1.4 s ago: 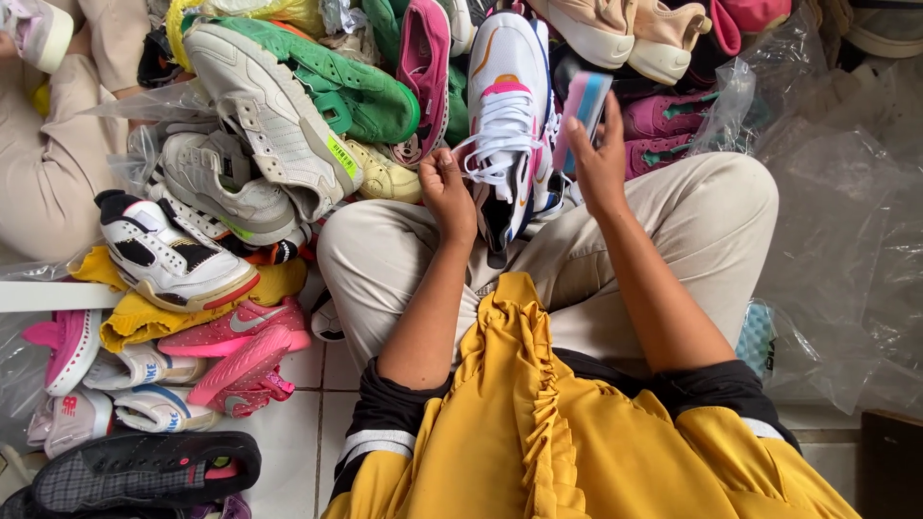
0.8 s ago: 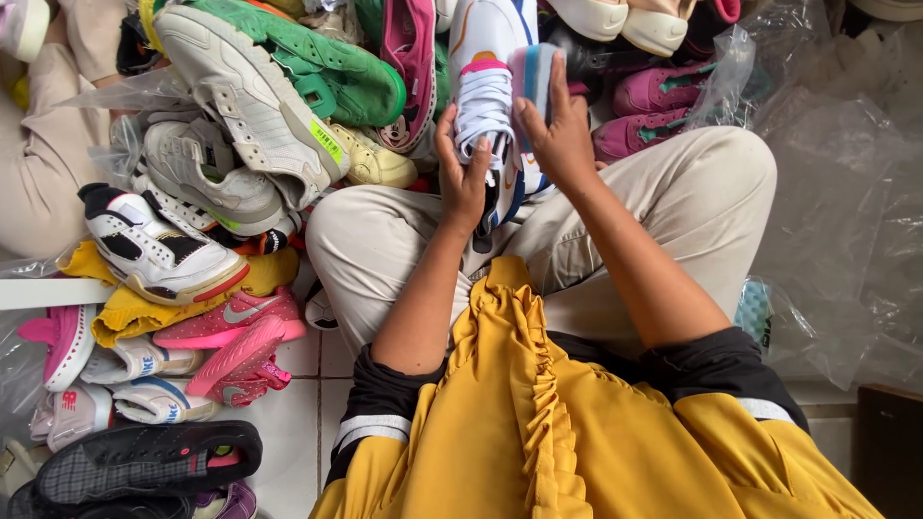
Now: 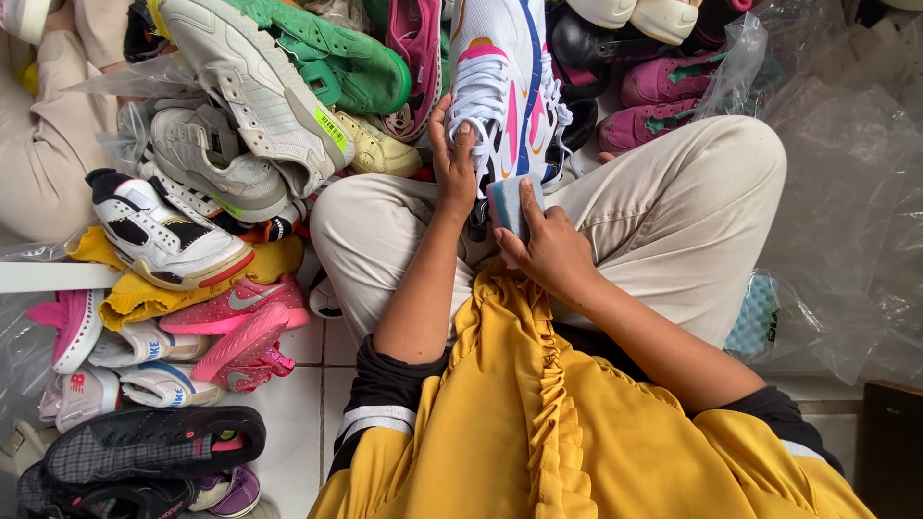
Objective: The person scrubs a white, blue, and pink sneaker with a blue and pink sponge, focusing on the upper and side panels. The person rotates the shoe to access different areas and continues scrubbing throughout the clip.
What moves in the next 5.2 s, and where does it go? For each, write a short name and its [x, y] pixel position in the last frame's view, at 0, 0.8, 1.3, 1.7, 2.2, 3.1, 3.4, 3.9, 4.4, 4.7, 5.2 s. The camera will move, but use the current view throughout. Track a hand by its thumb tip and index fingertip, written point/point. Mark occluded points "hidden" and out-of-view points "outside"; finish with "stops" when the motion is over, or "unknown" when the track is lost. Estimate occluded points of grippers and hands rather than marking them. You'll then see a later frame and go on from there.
blue and pink sponge: [512, 208] [522, 136] [509, 206] [547, 198] [536, 121] [510, 245] [551, 151] [520, 185] [517, 222] [548, 125] [512, 189]
left hand: [462, 121]/[445, 95] [460, 130]/[448, 102] [458, 130]/[446, 98] [458, 130]/[447, 99] [453, 130]/[445, 101] stops
right hand: [498, 228]/[527, 178] [505, 152]/[540, 92] [493, 234]/[511, 175] [543, 194]/[552, 160] [536, 121]/[556, 83] [504, 254]/[513, 211] [544, 163]/[562, 113] [508, 216]/[526, 156] [512, 252]/[518, 195] [531, 148]/[560, 85] [494, 223]/[514, 160]

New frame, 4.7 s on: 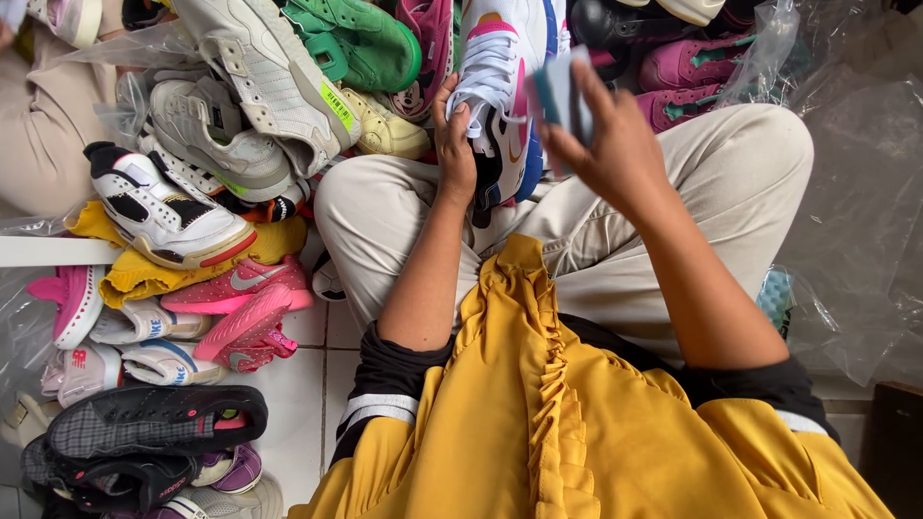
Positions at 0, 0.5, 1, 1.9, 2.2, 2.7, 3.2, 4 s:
blue and pink sponge: [562, 104] [521, 171] [541, 237] [533, 181] [519, 214] [558, 115] [511, 207] [588, 176]
left hand: [458, 108]/[456, 78] [456, 107]/[450, 77] [456, 106]/[453, 77] [459, 111]/[454, 79] [456, 107]/[451, 75] [460, 105]/[455, 74] [458, 109]/[451, 76] [509, 204]/[490, 174]
right hand: [544, 127]/[577, 60] [501, 205]/[525, 140] [535, 241]/[533, 200] [526, 186]/[548, 150] [511, 227]/[530, 184] [554, 123]/[578, 77] [493, 233]/[521, 181] [594, 172]/[584, 160]

